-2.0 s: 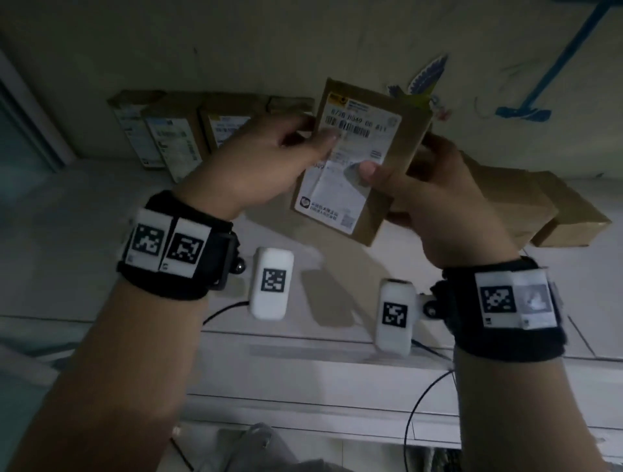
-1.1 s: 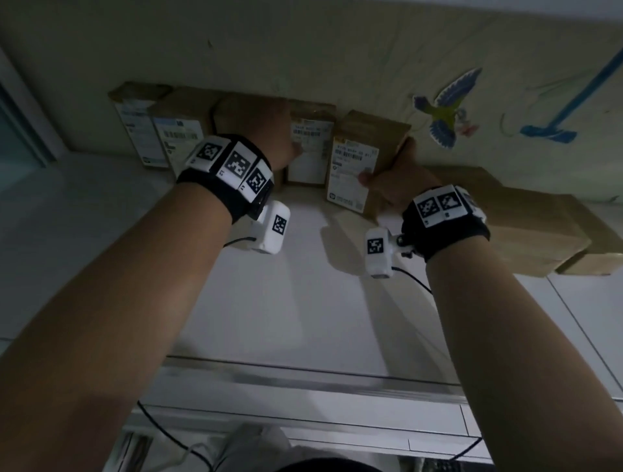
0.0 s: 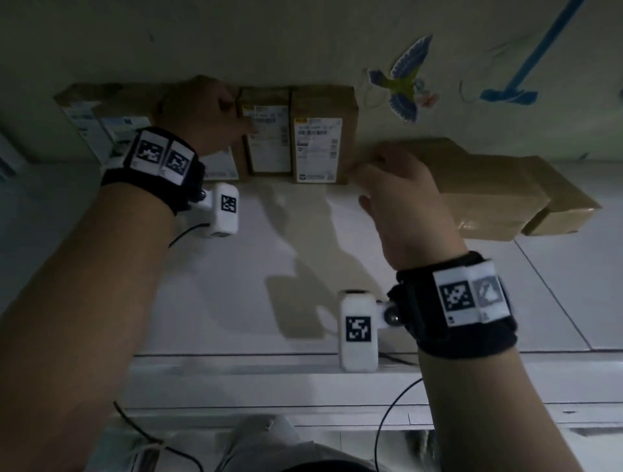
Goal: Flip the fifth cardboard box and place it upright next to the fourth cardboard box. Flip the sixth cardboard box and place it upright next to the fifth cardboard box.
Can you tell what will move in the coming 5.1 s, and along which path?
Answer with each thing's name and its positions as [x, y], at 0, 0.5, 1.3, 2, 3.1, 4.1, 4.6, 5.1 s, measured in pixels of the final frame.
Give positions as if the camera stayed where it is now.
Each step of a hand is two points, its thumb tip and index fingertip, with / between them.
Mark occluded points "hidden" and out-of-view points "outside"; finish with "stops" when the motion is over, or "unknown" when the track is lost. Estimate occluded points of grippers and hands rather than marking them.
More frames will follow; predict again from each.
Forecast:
large cardboard box with white label: [490, 197] [490, 197] [421, 186] [414, 159] [143, 236] [34, 149] [51, 140] [64, 135]
left hand: [255, 122]/[229, 131] [365, 170]/[362, 155] [404, 151]/[387, 146] [417, 136]/[408, 89] [113, 310]/[80, 192] outside [26, 179]/[27, 153] [29, 159]/[31, 152]
right hand: [352, 174]/[354, 162] [425, 184]/[441, 148] [478, 171]/[516, 157] [472, 179]/[422, 192] outside/[41, 120] outside/[37, 121] [18, 172]/[64, 130] unknown

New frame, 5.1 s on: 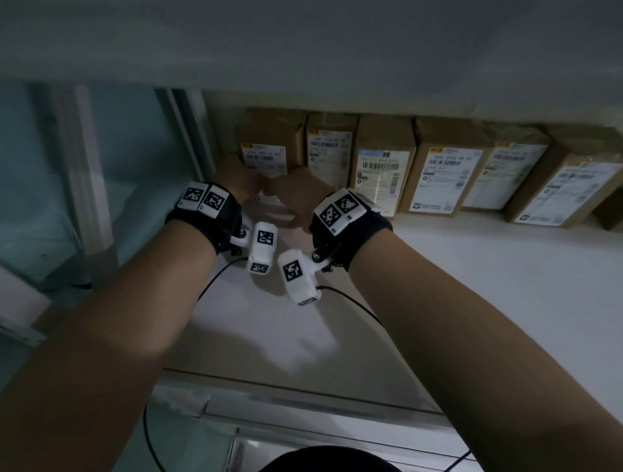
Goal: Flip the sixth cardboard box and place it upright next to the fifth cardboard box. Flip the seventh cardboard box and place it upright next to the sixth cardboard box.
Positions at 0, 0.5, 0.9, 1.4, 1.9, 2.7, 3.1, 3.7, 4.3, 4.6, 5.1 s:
small cardboard box with white label: [612, 211] [612, 211] [612, 211] [612, 211] [617, 205] outside outside outside outside outside outside
left hand: [266, 182]/[270, 175] [291, 172]/[283, 182] [525, 199]/[510, 205] outside outside outside outside outside outside outside outside

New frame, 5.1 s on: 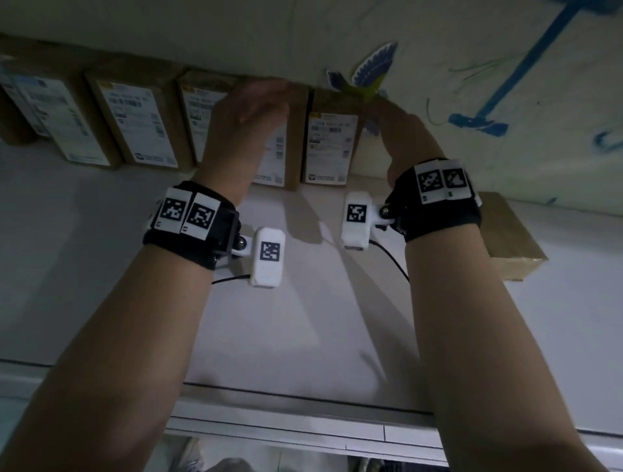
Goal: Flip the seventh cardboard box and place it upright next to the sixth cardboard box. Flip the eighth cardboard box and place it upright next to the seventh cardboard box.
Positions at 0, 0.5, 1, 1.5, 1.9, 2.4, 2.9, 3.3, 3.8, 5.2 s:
slim cardboard box with white label: [506, 236] [472, 228] [391, 145] [365, 140] [348, 139] [417, 146] [423, 120] [422, 125] [429, 159] [388, 143]
left hand: [281, 109]/[287, 92] [304, 125]/[324, 117] [344, 150]/[350, 140] [354, 154]/[342, 108] [334, 126]/[297, 94] [376, 166]/[377, 142] [358, 143]/[362, 123] [342, 95]/[353, 85] [343, 145]/[347, 107] [277, 125]/[281, 92]
right hand: [361, 113]/[377, 118] [444, 196]/[467, 216] [422, 132]/[377, 139] [363, 160]/[353, 160] [374, 189]/[377, 147] [474, 130]/[466, 130] [398, 163]/[407, 143] [398, 159]/[413, 151] [421, 171]/[451, 147] [371, 145]/[387, 159]

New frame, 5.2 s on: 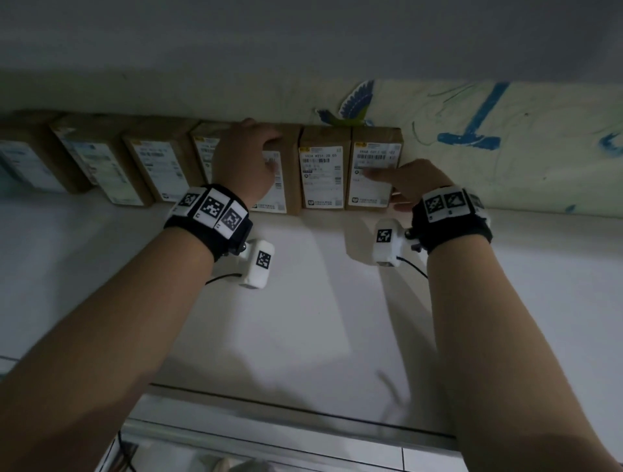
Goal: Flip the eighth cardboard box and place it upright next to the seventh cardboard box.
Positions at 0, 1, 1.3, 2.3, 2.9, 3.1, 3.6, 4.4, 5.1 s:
left hand: [273, 161]/[275, 133] [255, 157]/[272, 138] [253, 163]/[271, 138] [154, 162]/[160, 174] [159, 154]/[149, 159] [113, 138]/[112, 158] [119, 181]/[113, 156] [128, 179]/[119, 142] [161, 196]/[143, 126]
right hand: [358, 171]/[381, 181] [389, 133]/[392, 154] [339, 155]/[391, 135] [238, 163]/[266, 146] [229, 174]/[263, 134] [225, 184]/[258, 143] [201, 180]/[250, 134] [209, 188]/[249, 142] [213, 169]/[251, 127]

